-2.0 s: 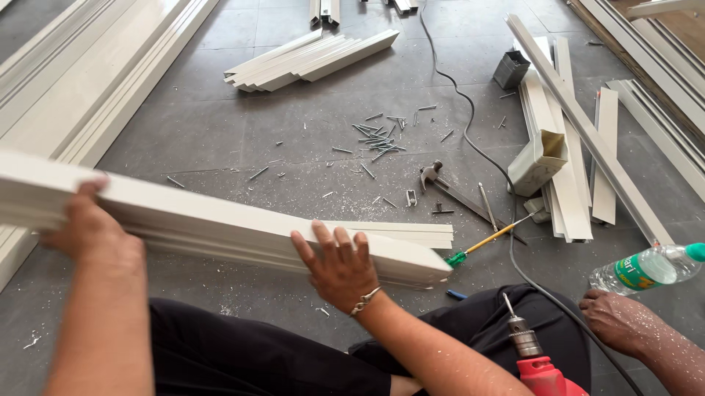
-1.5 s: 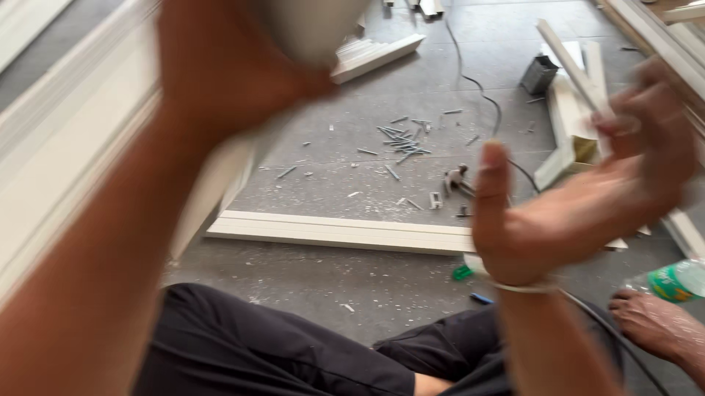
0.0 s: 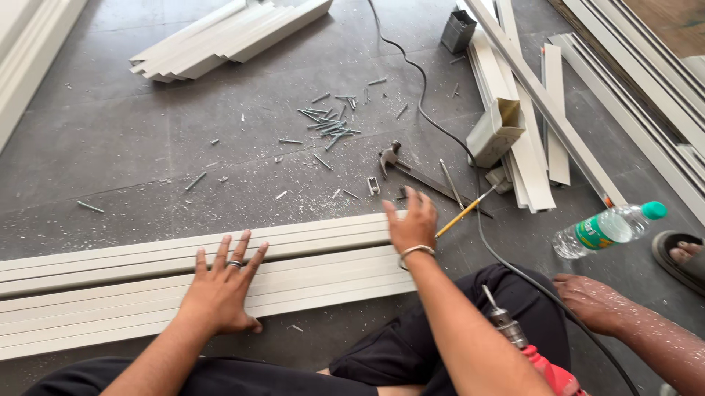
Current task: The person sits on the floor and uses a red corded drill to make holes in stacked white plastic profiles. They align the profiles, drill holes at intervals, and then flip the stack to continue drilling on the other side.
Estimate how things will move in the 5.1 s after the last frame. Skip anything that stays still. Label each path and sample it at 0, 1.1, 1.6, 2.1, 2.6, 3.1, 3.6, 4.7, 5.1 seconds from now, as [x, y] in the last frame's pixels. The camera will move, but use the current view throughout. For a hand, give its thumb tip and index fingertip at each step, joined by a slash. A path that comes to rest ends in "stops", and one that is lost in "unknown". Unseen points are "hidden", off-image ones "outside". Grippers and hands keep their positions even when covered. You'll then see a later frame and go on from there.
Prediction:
stack of white plastic profiles: [209, 299] [242, 296] [226, 291] [183, 295] [161, 300] [184, 296] [222, 295] [248, 296] [241, 296]
red corded drill: [542, 369] outside [526, 328] [391, 230] [374, 236] [377, 235] [455, 247] [474, 272] [454, 264]
left hand: [258, 333]/[264, 243] [327, 312]/[341, 239] [338, 308]/[330, 238] [282, 243]/[246, 216] [290, 241]/[263, 219] [305, 239]/[283, 217] [337, 238]/[313, 215] [356, 245]/[332, 220] [358, 244]/[333, 219]
right hand: [380, 196]/[405, 177] [544, 292]/[531, 287] [530, 339]/[520, 295] [420, 259]/[398, 200] [398, 258]/[388, 212] [397, 265]/[382, 216] [488, 280]/[450, 226] [529, 300]/[459, 260] [510, 281]/[440, 254]

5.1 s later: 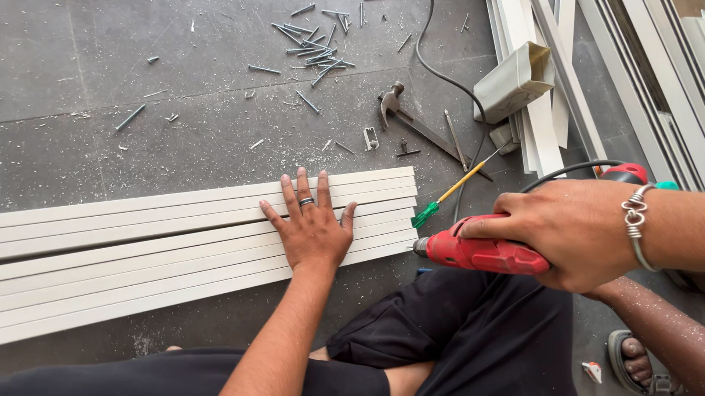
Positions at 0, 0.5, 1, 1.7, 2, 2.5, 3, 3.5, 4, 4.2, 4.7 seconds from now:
red corded drill: [487, 249] [489, 253] [482, 243] [486, 247] [475, 243] [493, 218] [490, 232] [485, 233] [477, 228] stops
right hand: [548, 270]/[462, 230] [555, 286]/[464, 242] [570, 259]/[455, 239] [550, 243]/[455, 247] [543, 253]/[445, 246] [556, 244]/[467, 201] [549, 254]/[472, 210] [553, 246]/[457, 231] [543, 234]/[453, 234] stops

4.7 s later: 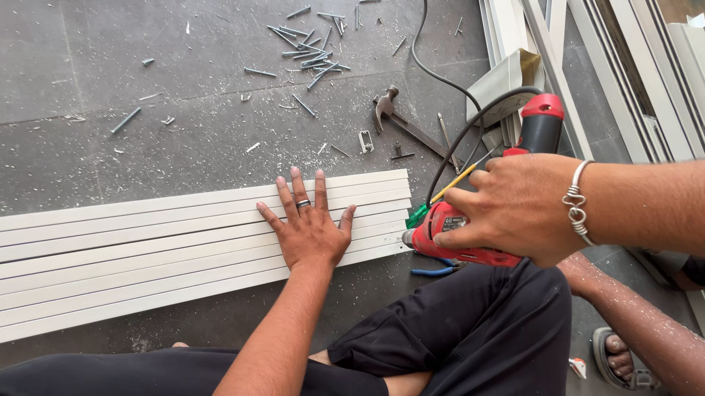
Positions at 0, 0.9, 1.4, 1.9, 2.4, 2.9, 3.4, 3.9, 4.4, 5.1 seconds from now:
stack of white plastic profiles: [207, 264] [216, 260] [211, 259] [199, 260] [197, 260] [197, 259] [197, 259] [199, 260] [196, 265] [193, 265]
red corded drill: [465, 233] [460, 234] [457, 238] [473, 231] [472, 224] [471, 220] [471, 222] [469, 227] [463, 231] [458, 225]
right hand: [526, 236]/[442, 239] [532, 237]/[438, 242] [519, 239]/[432, 243] [526, 245]/[441, 227] [515, 249]/[455, 200] [511, 246]/[460, 195] [507, 248]/[459, 197] [493, 265]/[462, 203] [530, 252]/[442, 222] [519, 227]/[437, 226]

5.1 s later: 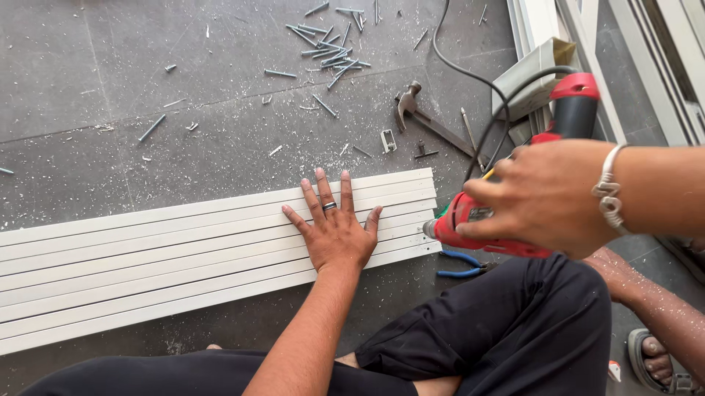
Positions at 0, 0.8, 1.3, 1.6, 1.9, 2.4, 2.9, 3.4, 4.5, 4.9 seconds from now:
stack of white plastic profiles: [220, 266] [230, 260] [233, 260] [234, 261] stops
red corded drill: [490, 225] [521, 206] [510, 211] [507, 210] [507, 208] [508, 211] [504, 212] [503, 212] [494, 209] [492, 208]
left hand: [376, 211]/[343, 175] [374, 203]/[340, 167] [362, 189]/[330, 169] [361, 187]/[327, 181] stops
right hand: [558, 228]/[467, 226] [578, 223]/[492, 190] [558, 233]/[490, 192] [559, 230]/[489, 190] [560, 229]/[488, 190] [562, 231]/[478, 195] [554, 239]/[469, 200] [577, 218]/[475, 214] [578, 211]/[470, 213] [571, 209]/[472, 209]

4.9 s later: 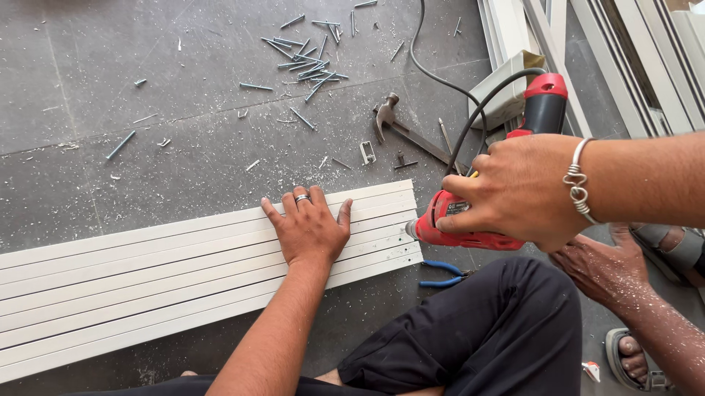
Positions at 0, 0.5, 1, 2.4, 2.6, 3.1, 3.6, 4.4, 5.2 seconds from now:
red corded drill: [466, 221] [466, 221] [472, 216] [482, 207] [481, 212] [472, 205] [461, 207] [485, 198] [484, 197]
left hand: [343, 203]/[310, 196] [343, 201]/[308, 194] [340, 203]/[306, 194] [340, 203]/[306, 194] [341, 202]/[307, 193] [342, 203]/[310, 195] [338, 199]/[309, 190] [330, 184]/[304, 193] [331, 186]/[309, 202]
right hand: [540, 221]/[446, 222] [533, 229]/[437, 222] [544, 209]/[443, 222] [527, 231]/[470, 187] [528, 234]/[466, 192] [546, 214]/[454, 204] [530, 206]/[433, 213] [538, 216]/[465, 185] [537, 213]/[464, 183]

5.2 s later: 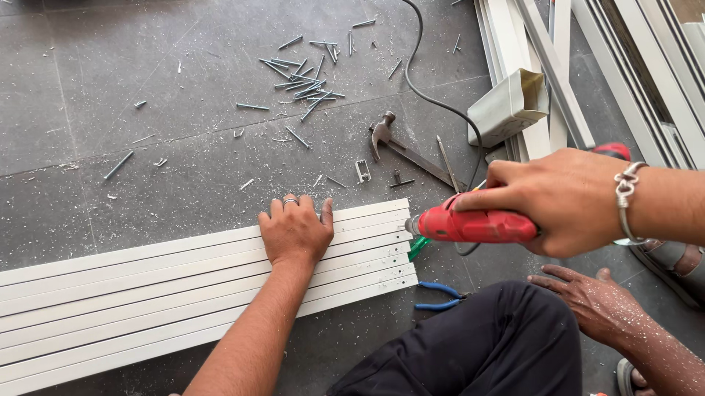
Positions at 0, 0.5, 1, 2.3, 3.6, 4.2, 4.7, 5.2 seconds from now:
red corded drill: [477, 221] [469, 212] [455, 212] [470, 204] [457, 197] [451, 201] [457, 206] [474, 190]
right hand: [531, 239]/[457, 205] [534, 200]/[441, 220] [508, 217]/[429, 232] [523, 222]/[460, 188] [530, 180]/[432, 205] [522, 197]/[431, 209] [518, 205]/[434, 215] [525, 208]/[458, 174]

